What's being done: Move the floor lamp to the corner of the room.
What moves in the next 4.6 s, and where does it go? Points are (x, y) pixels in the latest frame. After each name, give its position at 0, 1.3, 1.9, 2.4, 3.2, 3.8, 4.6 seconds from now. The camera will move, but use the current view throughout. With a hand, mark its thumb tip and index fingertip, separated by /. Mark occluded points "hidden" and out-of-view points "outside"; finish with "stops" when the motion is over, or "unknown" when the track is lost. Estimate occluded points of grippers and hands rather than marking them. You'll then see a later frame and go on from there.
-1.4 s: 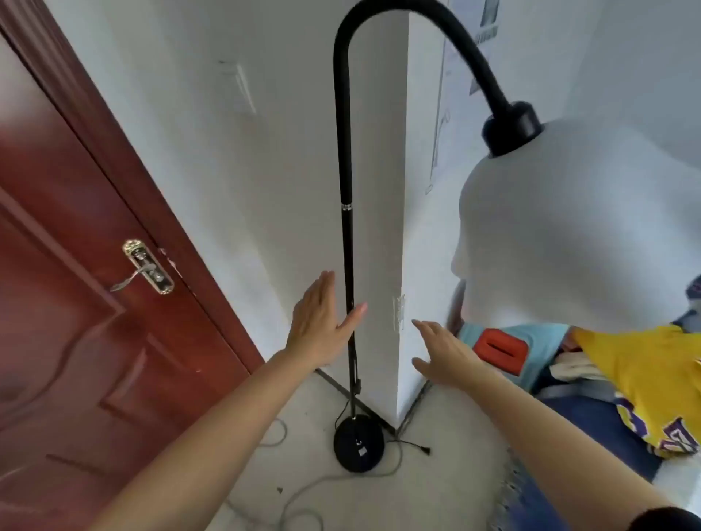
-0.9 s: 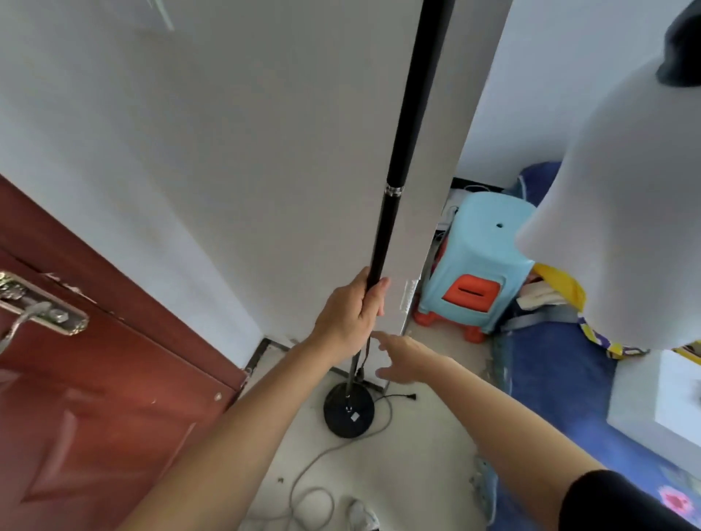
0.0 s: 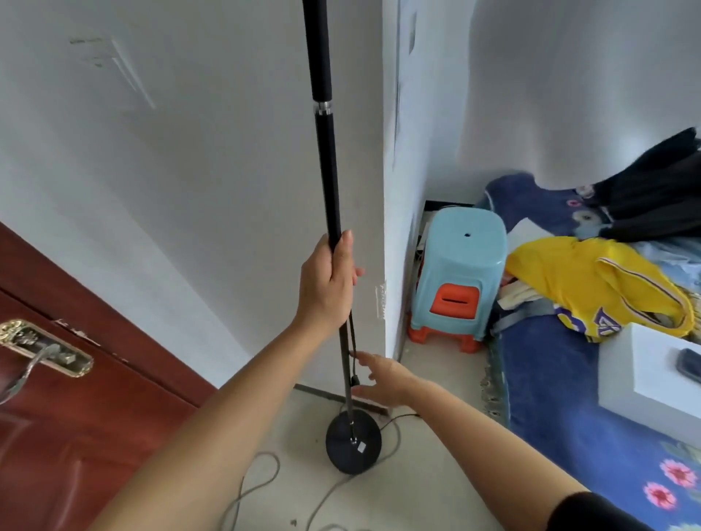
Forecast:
black floor lamp with white shade: (333, 224) outside hidden hidden hidden hidden hidden
black power cord with inline switch: (355, 378) outside outside hidden hidden hidden hidden
left hand: (344, 234)/(352, 262) outside unknown
right hand: (351, 392)/(354, 350) outside outside unknown

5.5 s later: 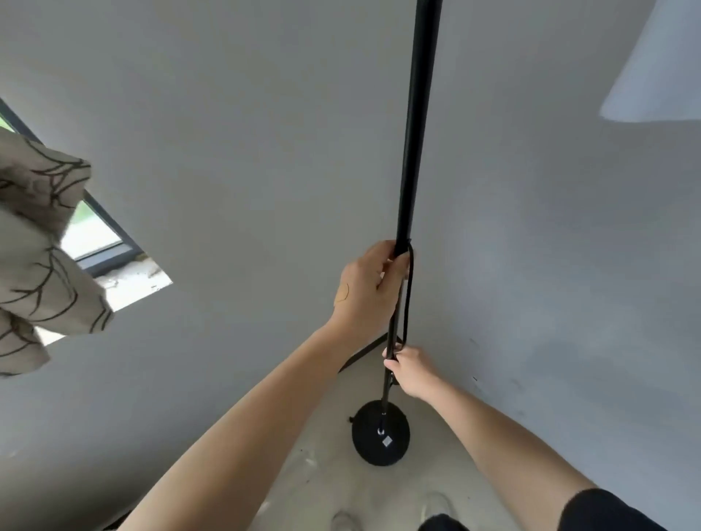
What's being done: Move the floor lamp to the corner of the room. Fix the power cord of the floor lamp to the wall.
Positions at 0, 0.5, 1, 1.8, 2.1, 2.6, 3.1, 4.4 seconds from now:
black floor lamp with white shade: (404, 230) (385, 230) (363, 237) (349, 248) (325, 250) (309, 286) (324, 280) (375, 273)
black power cord with inline switch: (403, 343) (382, 305) (355, 305) (336, 333) (321, 349) (300, 380) (319, 368) (413, 415)
left hand: (400, 255)/(409, 261) (382, 240)/(385, 249) (356, 251)/(360, 257) (339, 268)/(347, 276) (316, 275)/(321, 280) (300, 310)/(299, 315) (316, 303)/(318, 309) (369, 304)/(366, 306)
right hand: (387, 362)/(382, 366) (372, 330)/(370, 334) (357, 303)/(354, 307) (341, 317)/(342, 320) (323, 329)/(323, 335) (310, 364)/(304, 365) (327, 350)/(325, 357) (433, 403)/(434, 421)

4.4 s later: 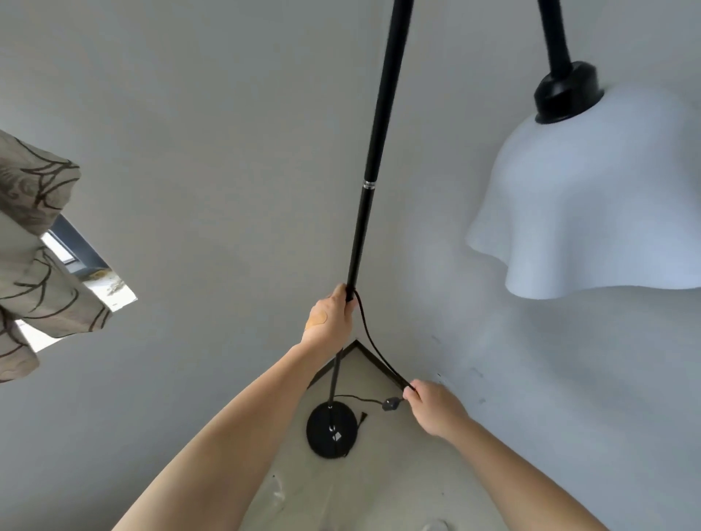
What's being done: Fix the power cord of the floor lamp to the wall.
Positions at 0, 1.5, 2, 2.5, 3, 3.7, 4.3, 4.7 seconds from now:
black floor lamp with white shade: (354, 268) (345, 290) stops
black power cord with inline switch: (394, 401) (456, 376) (467, 372) (472, 376) (472, 410) (456, 423) (431, 402) (425, 402)
left hand: (349, 299)/(345, 302) (361, 314)/(375, 318) (394, 351)/(407, 355) (388, 338)/(395, 338) (367, 345)/(366, 347) (436, 397)/(437, 410) (403, 371)/(403, 375) (439, 406)/(438, 421)
right hand: (411, 387)/(413, 404) (469, 384)/(481, 408) (479, 381)/(482, 405) (482, 383)/(487, 393) (468, 425)/(483, 440) (451, 430)/(468, 443) (509, 481)/(532, 516) (475, 463)/(490, 490)

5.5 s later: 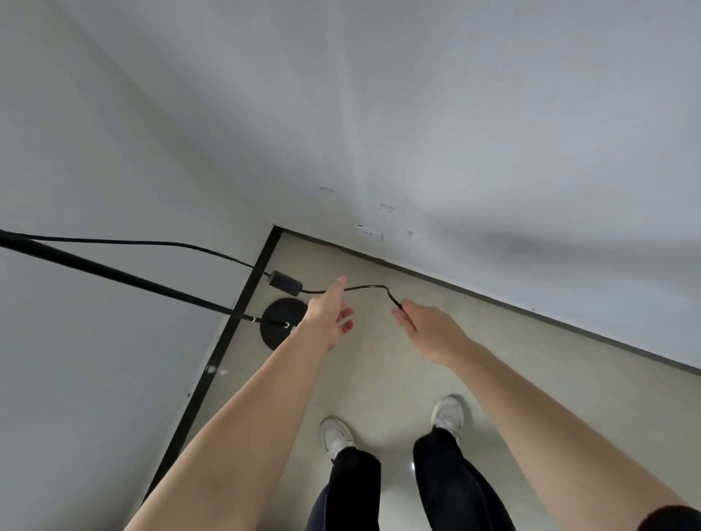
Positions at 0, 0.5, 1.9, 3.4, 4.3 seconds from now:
black power cord with inline switch: (312, 292) (281, 260) (295, 239) (268, 227) (272, 220)
left hand: (345, 280)/(345, 298) (337, 268)/(342, 271) (347, 233)/(350, 231) (308, 186)/(313, 186) (322, 186)/(322, 185)
right hand: (398, 308)/(407, 323) (409, 315)/(421, 332) (372, 258)/(369, 264) (333, 196)/(334, 195) (347, 210)/(341, 200)

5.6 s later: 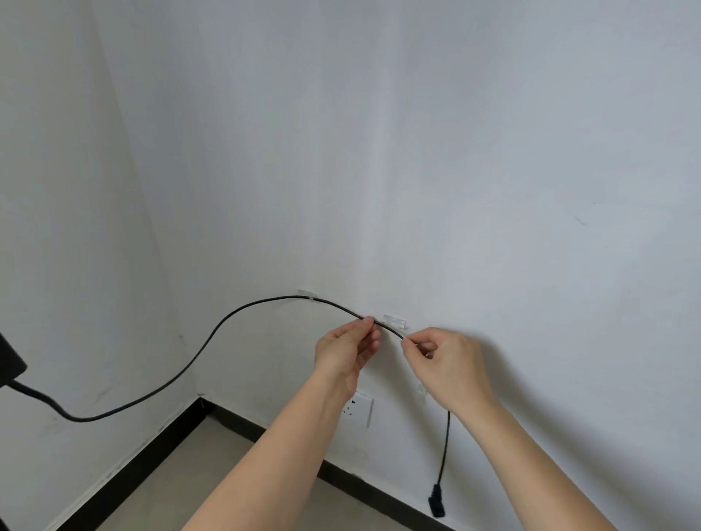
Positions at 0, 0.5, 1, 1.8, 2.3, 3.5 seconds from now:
black power cord with inline switch: (225, 320) (228, 324) (232, 328) (244, 322) stops
left hand: (374, 324)/(375, 326) (381, 318)/(377, 318) (382, 316)/(374, 318) (415, 385)/(416, 383) (411, 377)/(412, 386) (385, 392)/(383, 377)
right hand: (407, 342)/(404, 349) (417, 338)/(417, 343) (399, 354)/(393, 360) (422, 416)/(410, 418) (429, 420)/(427, 419) (408, 433)/(416, 456)

